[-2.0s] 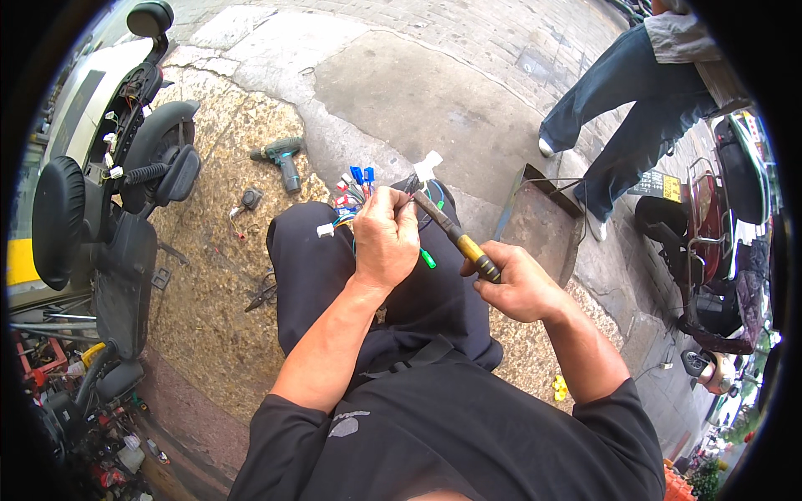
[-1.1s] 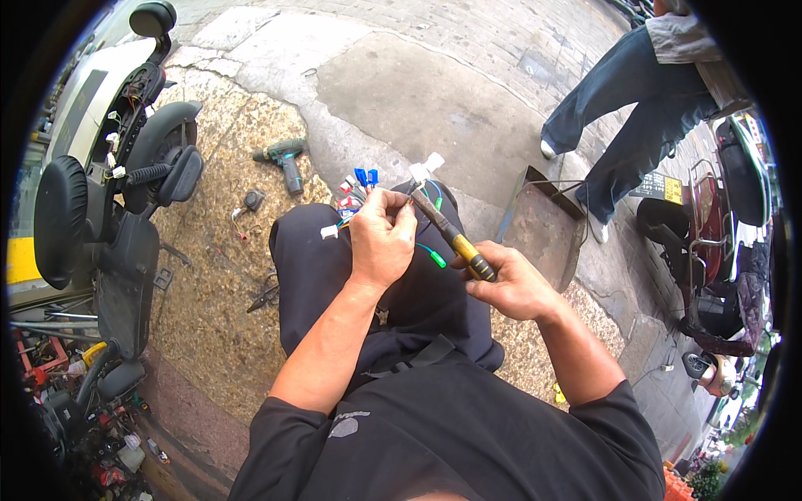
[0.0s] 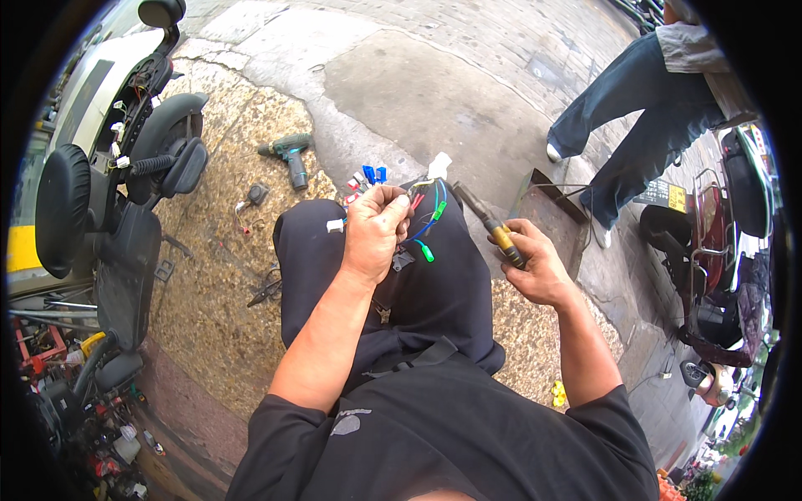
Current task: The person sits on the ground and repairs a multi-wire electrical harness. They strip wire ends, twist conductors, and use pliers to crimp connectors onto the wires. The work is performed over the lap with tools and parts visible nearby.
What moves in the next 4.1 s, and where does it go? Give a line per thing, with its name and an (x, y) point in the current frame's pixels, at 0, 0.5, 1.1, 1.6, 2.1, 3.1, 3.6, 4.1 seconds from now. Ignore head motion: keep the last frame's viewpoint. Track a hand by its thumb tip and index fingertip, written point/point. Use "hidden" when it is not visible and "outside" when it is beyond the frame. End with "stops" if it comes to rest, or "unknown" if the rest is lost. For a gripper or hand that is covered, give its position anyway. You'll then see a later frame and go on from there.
yellow-handled pliers: (494, 227) (464, 220) (464, 223) (473, 224) (517, 241) (466, 253) stops
left hand: (404, 197)/(407, 198) (407, 201)/(407, 204) (407, 204)/(409, 205) (408, 205)/(409, 205) (419, 205)/(413, 206) (428, 212)/(424, 212) stops
right hand: (507, 267)/(492, 240) (489, 248)/(471, 227) (490, 253)/(468, 232) (498, 263)/(478, 238) (521, 294)/(505, 262) (477, 304)/(465, 281) (476, 304)/(463, 279) (478, 302)/(467, 287)

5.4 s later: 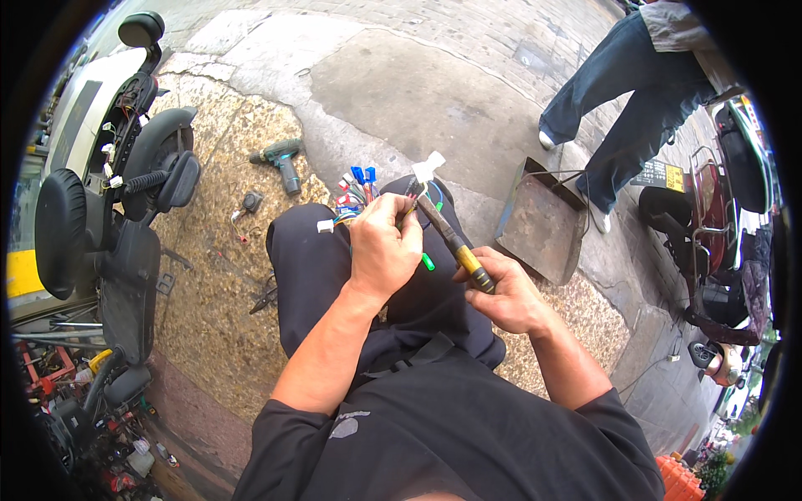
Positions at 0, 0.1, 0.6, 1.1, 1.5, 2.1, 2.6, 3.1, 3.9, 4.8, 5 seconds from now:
yellow-handled pliers: (457, 247) (459, 246) (456, 246) (455, 245) (452, 242) (456, 242) (457, 245) (471, 256) (395, 284) (353, 268) (349, 265)
multicolored wire harness with black controller: (382, 213) (383, 213) (385, 213) (387, 215) (388, 214) (388, 215) (388, 215) (390, 215) (367, 216) (359, 222) (360, 222)
left hand: (410, 208)/(410, 206) (413, 212)/(412, 211) (412, 207)/(409, 210) (405, 207)/(409, 207) (407, 208)/(412, 211) (411, 215)/(414, 216) (405, 209)/(408, 209) (422, 215)/(424, 213) (352, 179)/(359, 182) (303, 194)/(302, 199) (301, 196)/(298, 201)
right hand: (471, 295)/(458, 279) (470, 296)/(458, 279) (469, 298)/(456, 279) (467, 297)/(452, 273) (471, 290)/(452, 261) (477, 273)/(460, 257) (471, 290)/(455, 260) (475, 309)/(464, 280) (420, 339)/(394, 321) (364, 313)/(342, 295) (358, 313)/(340, 295)

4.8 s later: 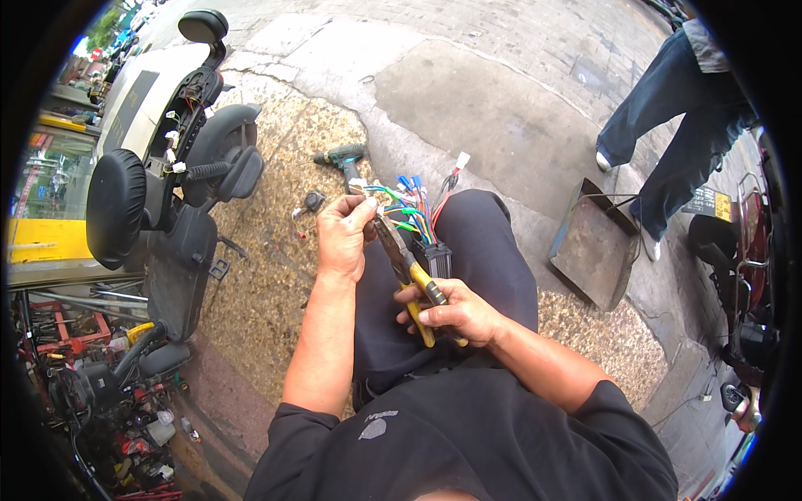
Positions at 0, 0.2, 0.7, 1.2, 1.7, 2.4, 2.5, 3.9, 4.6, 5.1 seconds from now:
yellow-handled pliers: (412, 273) (409, 270) (406, 265) (407, 262) (408, 261) (436, 256) (436, 253) (435, 242) (418, 275) (421, 272)
right hand: (419, 318)/(399, 299) (413, 317)/(397, 298) (412, 313)/(395, 294) (415, 312)/(400, 297) (419, 311)/(410, 303) (458, 306)/(441, 277) (463, 297)/(446, 266) (465, 274)/(454, 253) (433, 317)/(410, 291) (434, 312)/(421, 295)

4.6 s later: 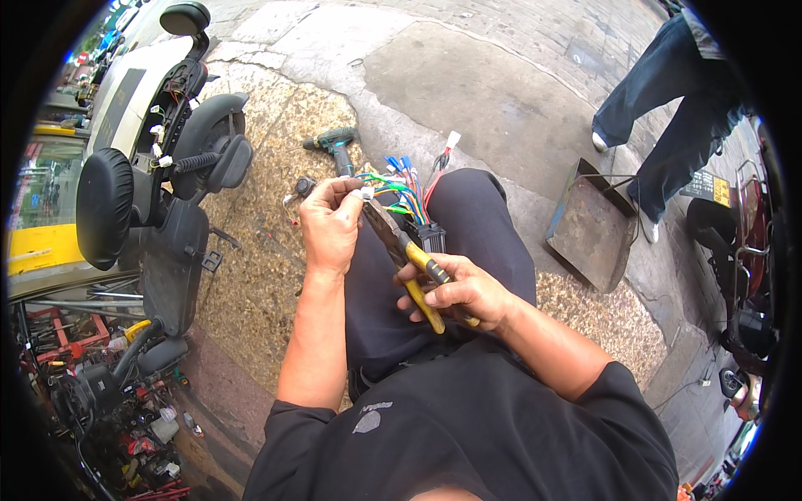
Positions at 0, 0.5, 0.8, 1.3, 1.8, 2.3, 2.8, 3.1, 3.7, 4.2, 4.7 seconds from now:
yellow-handled pliers: (410, 258) (413, 255) (416, 255) (466, 247) (537, 277) hidden hidden hidden hidden hidden hidden
left hand: (358, 191)/(362, 183) (359, 195)/(361, 184) (366, 198)/(363, 181) (375, 188)/(364, 168) (373, 183)/(359, 174) (404, 200)/(399, 186) (422, 206)/(421, 196) (420, 209)/(422, 193) (431, 205)/(432, 196) (442, 197)/(446, 189) (451, 194)/(445, 188)
right hand: (427, 301)/(402, 275) (427, 296)/(414, 278) (439, 292)/(416, 277) (490, 295)/(464, 274) (527, 279)/(525, 278) (507, 284)/(506, 283) (488, 160)/(480, 148) (422, 167)/(414, 164) (452, 174)/(445, 170) (456, 181)/(459, 177) (459, 185)/(465, 179)

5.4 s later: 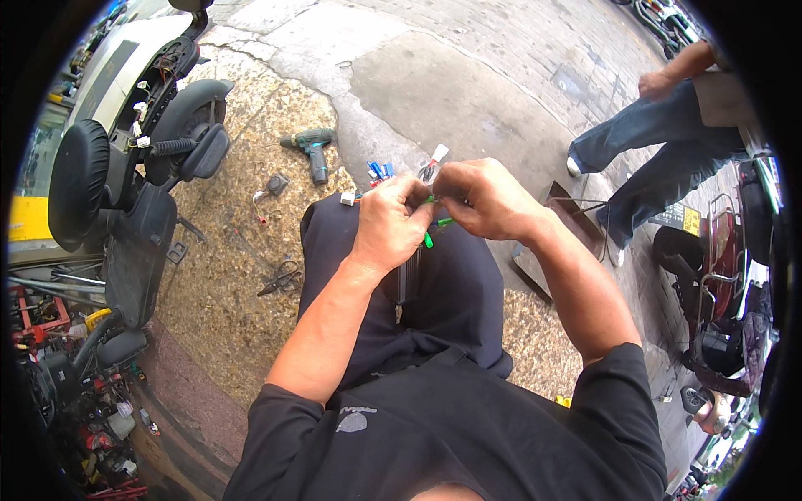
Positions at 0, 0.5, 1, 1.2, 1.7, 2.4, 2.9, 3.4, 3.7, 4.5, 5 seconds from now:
multicolored wire harness with black controller: (409, 223) (409, 224) (408, 224) (408, 225) (407, 226) (410, 226) (411, 225) (394, 211) (382, 206) (350, 218) (338, 229)
left hand: (432, 204)/(425, 198) (427, 211)/(426, 201) (423, 201)/(420, 197) (426, 215)/(425, 208) (424, 214)/(425, 208) (427, 217)/(429, 208) (421, 208)/(419, 205) (389, 192)/(388, 189) (374, 190)/(369, 193) (333, 197)/(336, 203) (323, 208)/(328, 218)
right hand: (450, 203)/(447, 195) (447, 203)/(449, 198) (443, 207)/(444, 199) (442, 208)/(441, 200) (441, 212)/(439, 204) (448, 210)/(442, 200) (443, 199)/(439, 188) (397, 217)/(405, 204) (371, 211)/(371, 199) (348, 222)/(345, 216) (342, 232)/(342, 224)

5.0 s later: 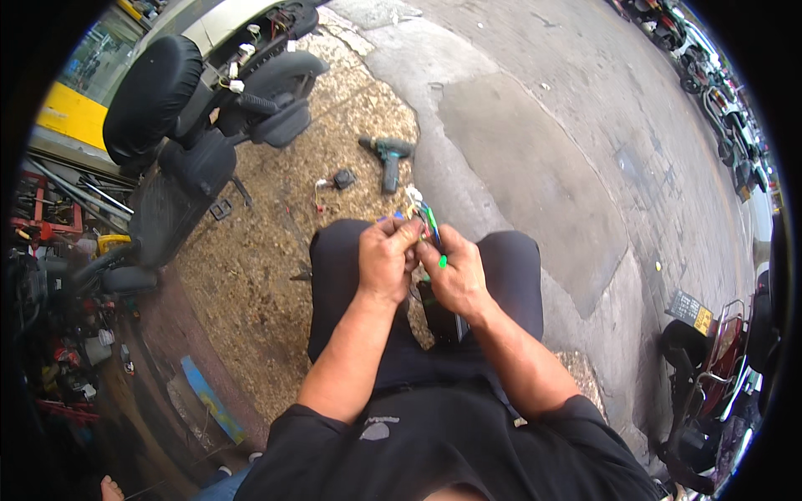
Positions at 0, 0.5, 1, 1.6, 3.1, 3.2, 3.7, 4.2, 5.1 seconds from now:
multicolored wire harness with black controller: (421, 244) (429, 241) (421, 240) (427, 241) (419, 240) (418, 240) (422, 241) (418, 237) (398, 235)
left hand: (416, 221)/(418, 231) (428, 227)/(432, 232) (416, 214)/(416, 228) (417, 219)/(433, 222) (412, 224)/(418, 232) (414, 226)/(421, 231) (401, 212)/(419, 213) (410, 224)/(420, 219) (389, 234)/(393, 220)
right hand: (422, 249)/(424, 241) (428, 240)/(429, 239) (417, 242)/(425, 244) (426, 242)/(428, 237) (419, 253)/(428, 258) (419, 253)/(423, 249) (424, 243)/(419, 238) (419, 247)/(413, 237) (406, 256)/(402, 245)

